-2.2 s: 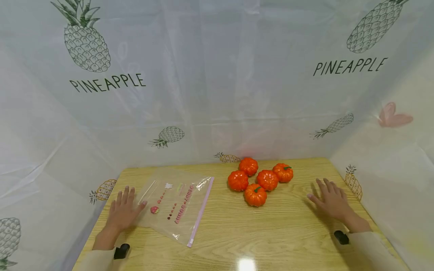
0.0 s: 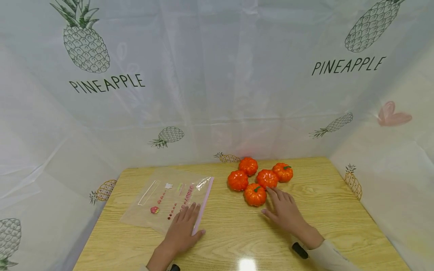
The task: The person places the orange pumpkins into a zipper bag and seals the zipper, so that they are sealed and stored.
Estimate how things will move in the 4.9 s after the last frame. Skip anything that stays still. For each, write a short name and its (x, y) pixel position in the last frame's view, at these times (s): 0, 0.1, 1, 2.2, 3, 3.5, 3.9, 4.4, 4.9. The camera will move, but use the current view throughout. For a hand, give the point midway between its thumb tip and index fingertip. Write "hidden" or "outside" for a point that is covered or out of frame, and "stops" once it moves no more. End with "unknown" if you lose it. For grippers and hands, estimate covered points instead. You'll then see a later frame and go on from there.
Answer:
small orange pumpkin with green stem: (255, 196) (255, 196) (255, 196) (253, 196) (252, 197) (251, 197) (251, 200) (246, 206) (228, 210)
left hand: (202, 221) (202, 223) (202, 227) (194, 223) (193, 217) stops
right hand: (267, 201) (267, 201) (263, 202) (260, 203) (257, 201) (256, 201) (256, 203) (250, 209) (231, 215)

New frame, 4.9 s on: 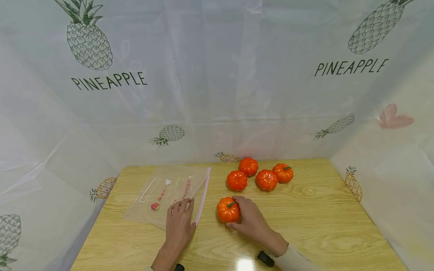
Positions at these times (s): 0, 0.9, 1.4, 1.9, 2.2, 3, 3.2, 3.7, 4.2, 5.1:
small orange pumpkin with green stem: (228, 210) (208, 207) (203, 206) (198, 208) (198, 209) (196, 206) (195, 205) (191, 204) stops
right hand: (231, 215) (209, 210) (203, 210) (197, 211) (198, 211) (199, 210) (196, 209) (215, 208) (241, 201) (272, 187)

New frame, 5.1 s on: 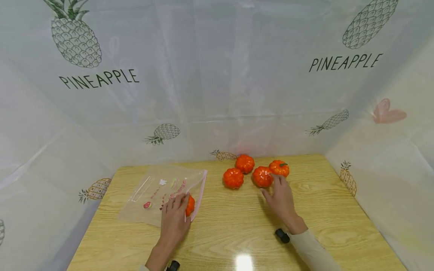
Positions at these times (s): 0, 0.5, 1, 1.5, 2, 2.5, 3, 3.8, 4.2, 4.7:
small orange pumpkin: (262, 177) (263, 177) (261, 178) (259, 179) (248, 186) (229, 196) (212, 202) (198, 204) stops
right hand: (269, 184) (270, 181) (266, 180) (264, 182) (251, 191) (232, 200) (214, 206) (198, 208) stops

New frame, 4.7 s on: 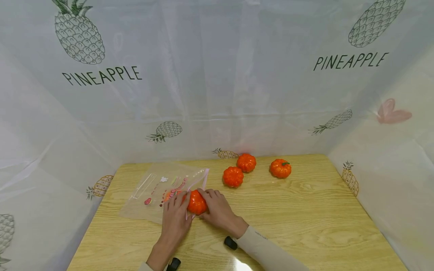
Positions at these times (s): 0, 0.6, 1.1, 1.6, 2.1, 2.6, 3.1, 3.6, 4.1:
right hand: (198, 205) (193, 203) (193, 203) (194, 203) (201, 199) (226, 186) (234, 181) stops

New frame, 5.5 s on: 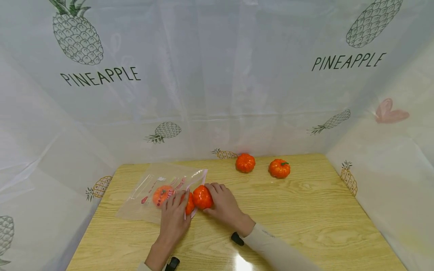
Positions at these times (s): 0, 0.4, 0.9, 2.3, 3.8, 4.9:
small orange pumpkin: (203, 197) (198, 198) (194, 198) (191, 203) (187, 202) (185, 200)
right hand: (204, 201) (199, 201) (194, 200) (190, 202) (193, 206) (243, 187)

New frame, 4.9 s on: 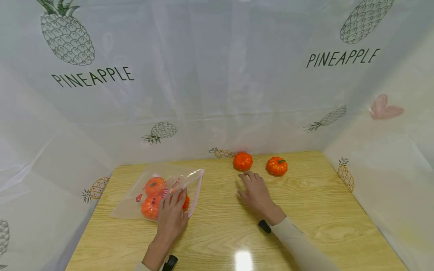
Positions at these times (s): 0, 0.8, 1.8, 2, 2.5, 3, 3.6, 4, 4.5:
small orange pumpkin with green stem: (277, 166) (277, 166) (275, 167) (275, 166) (274, 165) (270, 168) (251, 177) (235, 184) (216, 190)
right hand: (240, 185) (275, 172) (275, 168) (275, 167) (275, 166) (269, 169) (250, 180) (233, 189) (213, 194)

